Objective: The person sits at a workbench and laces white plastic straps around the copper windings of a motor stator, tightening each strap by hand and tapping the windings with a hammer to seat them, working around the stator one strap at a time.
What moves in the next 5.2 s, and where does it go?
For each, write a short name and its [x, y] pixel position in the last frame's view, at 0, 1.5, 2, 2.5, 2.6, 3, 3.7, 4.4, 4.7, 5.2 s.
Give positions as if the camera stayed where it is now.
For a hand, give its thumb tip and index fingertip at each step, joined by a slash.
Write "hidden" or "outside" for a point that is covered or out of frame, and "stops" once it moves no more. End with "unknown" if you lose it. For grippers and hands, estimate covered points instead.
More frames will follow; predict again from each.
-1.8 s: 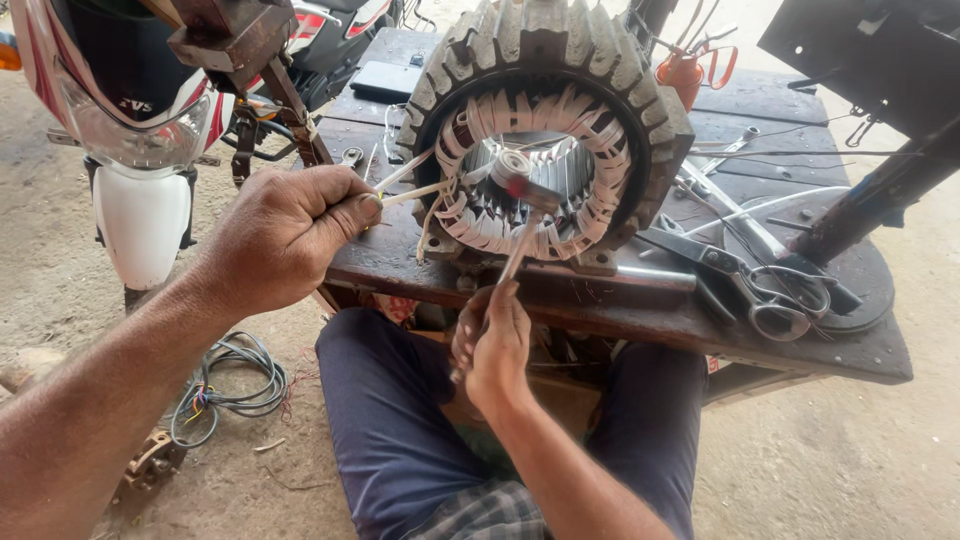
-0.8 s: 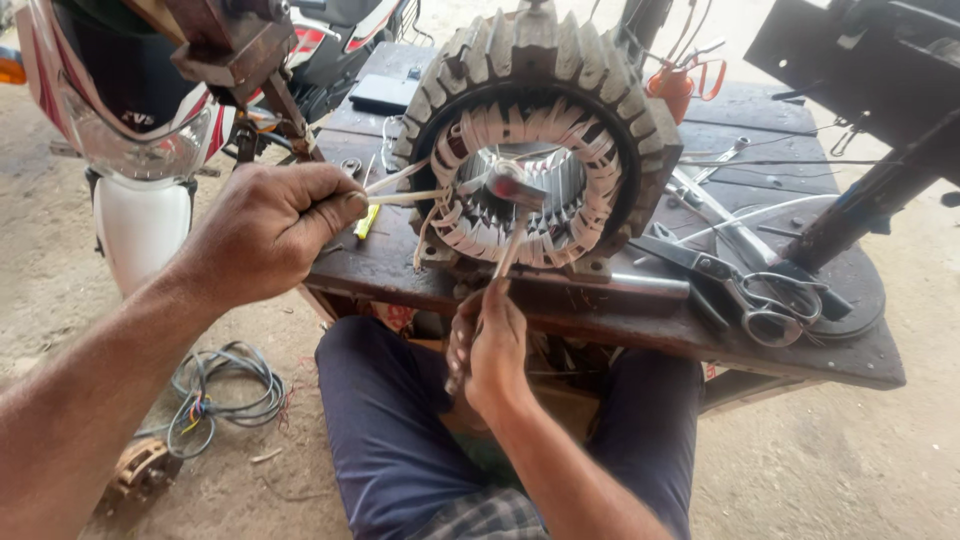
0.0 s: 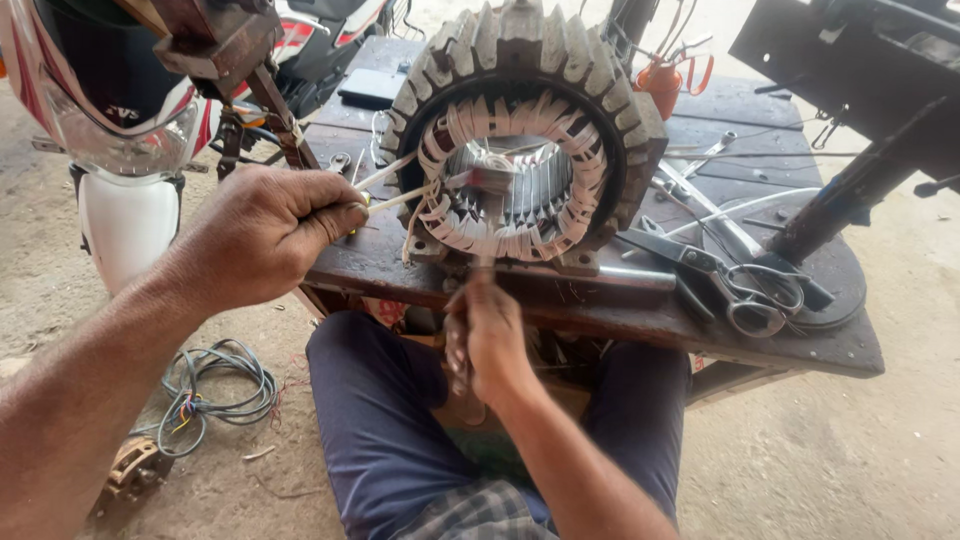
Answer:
small metal-handled hammer: [486, 247] [708, 243] [702, 254] [721, 272] stops
white lacing strap: [375, 206] [387, 220] [395, 227] [398, 227] [397, 223] [400, 217] [391, 213] [396, 214] stops
left hand: [359, 216]/[362, 212] [379, 239]/[386, 225] [379, 238]/[388, 234] [377, 237]/[392, 225] [371, 234]/[385, 224] [376, 228]/[389, 221] [367, 227]/[380, 218] [375, 225]/[386, 218] stops
right hand: [487, 278]/[461, 309] [705, 255]/[721, 250] [656, 259]/[673, 248] [455, 178]/[445, 179] [454, 175]/[445, 179] [449, 167]/[452, 175] [451, 167]/[457, 173] [449, 166]/[453, 171] [446, 163]/[447, 172] [470, 188]/[470, 186]

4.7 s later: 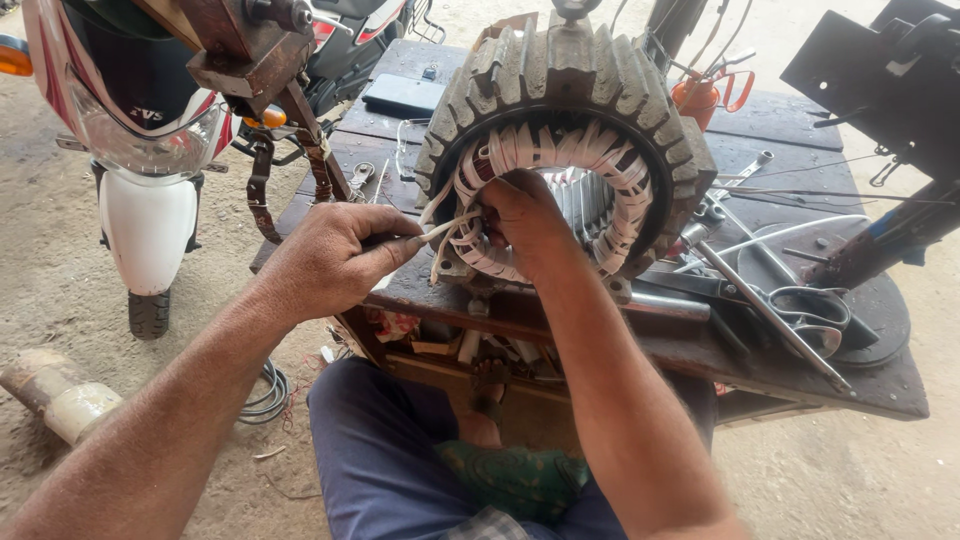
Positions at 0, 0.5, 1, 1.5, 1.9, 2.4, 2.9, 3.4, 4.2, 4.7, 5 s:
small metal-handled hammer: [762, 307] [762, 307] [762, 307] [762, 307] [762, 307] [762, 307] [762, 307] [762, 307] [762, 307] [742, 292] [785, 303]
white lacing strap: [432, 234] [431, 234] [443, 234] [440, 251] [470, 203] [479, 207] [487, 231] [499, 253] [529, 298] [525, 161] [532, 183]
left hand: [413, 246]/[419, 236] [408, 252]/[418, 242] [426, 250]/[433, 237] [421, 277]/[426, 268] [422, 240]/[432, 232] [430, 241]/[432, 235] [424, 236]/[429, 230] [466, 208]/[434, 184] [468, 268]/[480, 255] [446, 145]/[467, 156] [455, 156]/[473, 167]
right hand: [481, 188]/[481, 196] [504, 213]/[504, 211] [485, 192]/[489, 203] [483, 188]/[487, 199] [502, 224]/[502, 224] [480, 227]/[484, 223] [495, 285]/[512, 286] [528, 339]/[519, 321] [561, 336]/[559, 305] [718, 285]/[743, 280] [751, 274]/[777, 285]

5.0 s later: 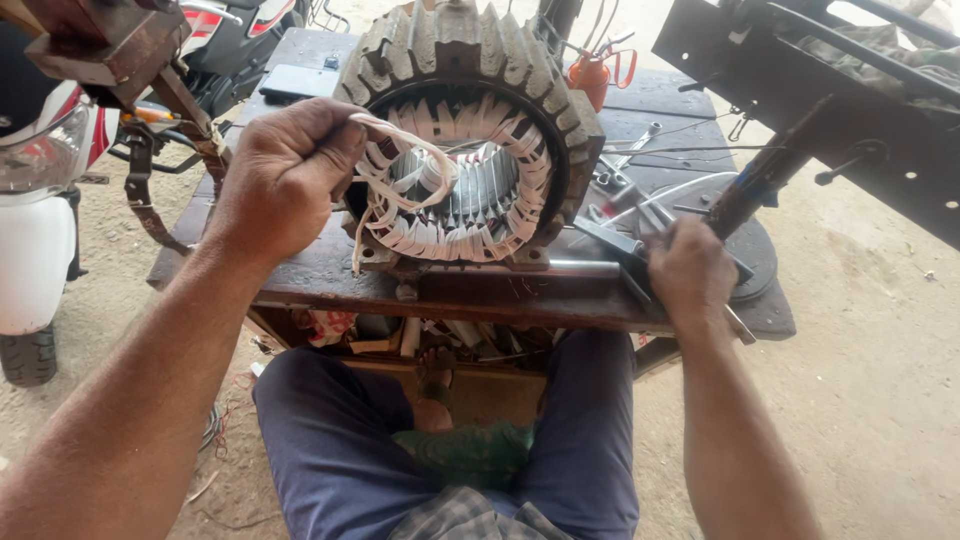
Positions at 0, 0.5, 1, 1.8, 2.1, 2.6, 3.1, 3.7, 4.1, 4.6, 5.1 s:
small metal-handled hammer: [678, 252] [462, 300] [428, 250] [419, 264] [408, 265] [432, 266] [443, 269] [393, 273] [435, 267] [650, 298] [559, 240]
white lacing strap: [435, 156] [422, 151] [425, 158] [425, 148] [425, 139] [421, 146] [422, 146] [423, 150] [421, 151] [376, 196] [350, 265]
left hand: [353, 134]/[375, 144] [352, 120]/[373, 146] [351, 136]/[378, 156] [352, 126]/[372, 115] [357, 122]/[372, 114] [348, 116]/[367, 104] [354, 122]/[365, 106] [353, 122]/[364, 105] [351, 126]/[365, 104] [299, 188]/[319, 195] [255, 240]/[290, 262]
right hand: [648, 230]/[671, 238] [448, 302]/[465, 281] [423, 241]/[443, 227] [437, 216]/[405, 254] [432, 210]/[404, 250] [454, 224]/[427, 236] [463, 245]/[416, 281] [428, 245]/[396, 291] [431, 244]/[399, 283] [632, 301]/[634, 315] [489, 241]/[493, 231]

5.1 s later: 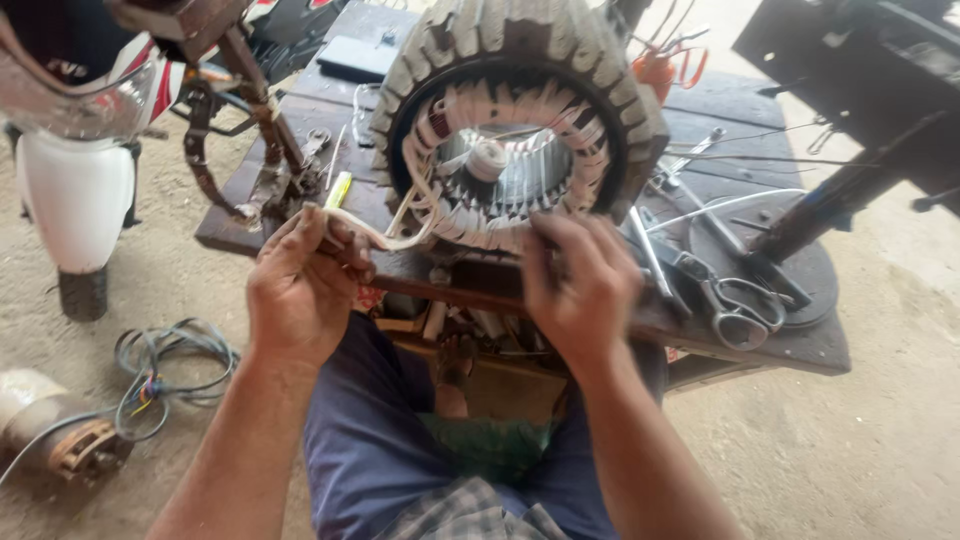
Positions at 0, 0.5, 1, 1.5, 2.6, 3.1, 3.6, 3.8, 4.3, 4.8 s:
white lacing strap: [390, 243] [382, 248] [390, 254] [391, 252] [369, 189] [447, 139] [488, 198] [466, 216] [456, 225] [439, 235]
left hand: [301, 207]/[332, 234] [305, 237]/[318, 253] [314, 247]/[330, 256] [313, 242]/[330, 254] [351, 244]/[355, 238] [406, 247]/[395, 146] [430, 195]/[383, 134] [442, 180]/[403, 141] [426, 164]/[416, 147] [422, 164]/[405, 133]
right hand: [534, 234]/[539, 224] [442, 155]/[444, 144] [434, 180]/[434, 177] [445, 158]/[447, 156] [424, 193]/[442, 158] [491, 208]/[507, 217] [522, 287]/[510, 285] [505, 307]/[481, 312] [475, 320]/[449, 333] [429, 331]/[415, 337]

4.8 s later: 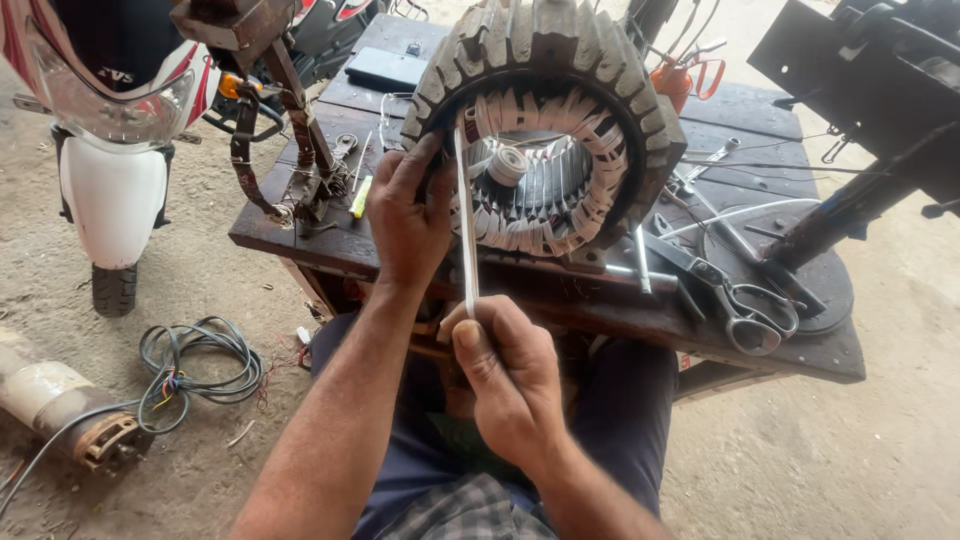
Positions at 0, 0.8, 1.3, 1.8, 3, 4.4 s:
small metal-handled hammer: [641, 247] [641, 247] [642, 244] [674, 298] [465, 239] [501, 260]
white lacing strap: [466, 233] [492, 223] [483, 149] [433, 160] [446, 145] [445, 140]
left hand: [450, 167]/[435, 138] [491, 230]/[499, 225] [463, 88]/[480, 103] [436, 70]/[452, 78] [416, 42]/[395, 68] [414, 32]/[399, 72]
right hand: [459, 319]/[444, 325] [476, 336]/[478, 283] [634, 248]/[655, 234] [667, 343]/[676, 321] [483, 252]/[444, 288] [507, 290]/[479, 325]

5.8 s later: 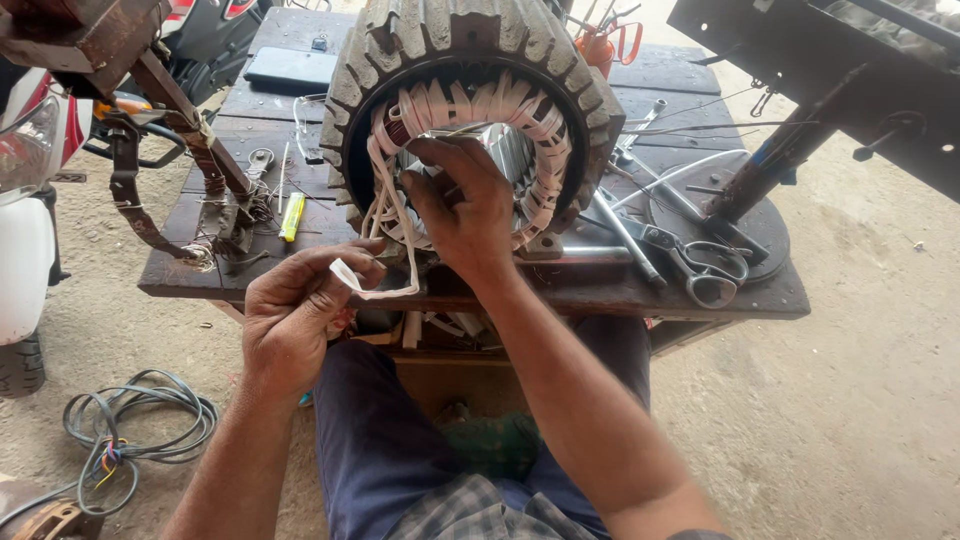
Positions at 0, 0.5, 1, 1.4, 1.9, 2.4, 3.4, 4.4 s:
white lacing strap: [408, 270] [415, 263] [398, 244] [363, 191] [448, 134] [466, 180] [478, 225] [467, 252]
left hand: [344, 277]/[360, 266] [356, 275]/[376, 263] [356, 274]/[376, 262] [359, 252]/[384, 242] [424, 258]/[407, 194] [392, 183]/[370, 128] [390, 158]/[363, 156] [384, 163]/[368, 144]
right hand: [409, 176]/[414, 146] [414, 151]/[412, 142] [435, 186]/[423, 176] [449, 212]/[456, 202] [508, 201]/[503, 198] [516, 287]/[499, 264] [562, 330]/[531, 352] [522, 347]/[499, 374]

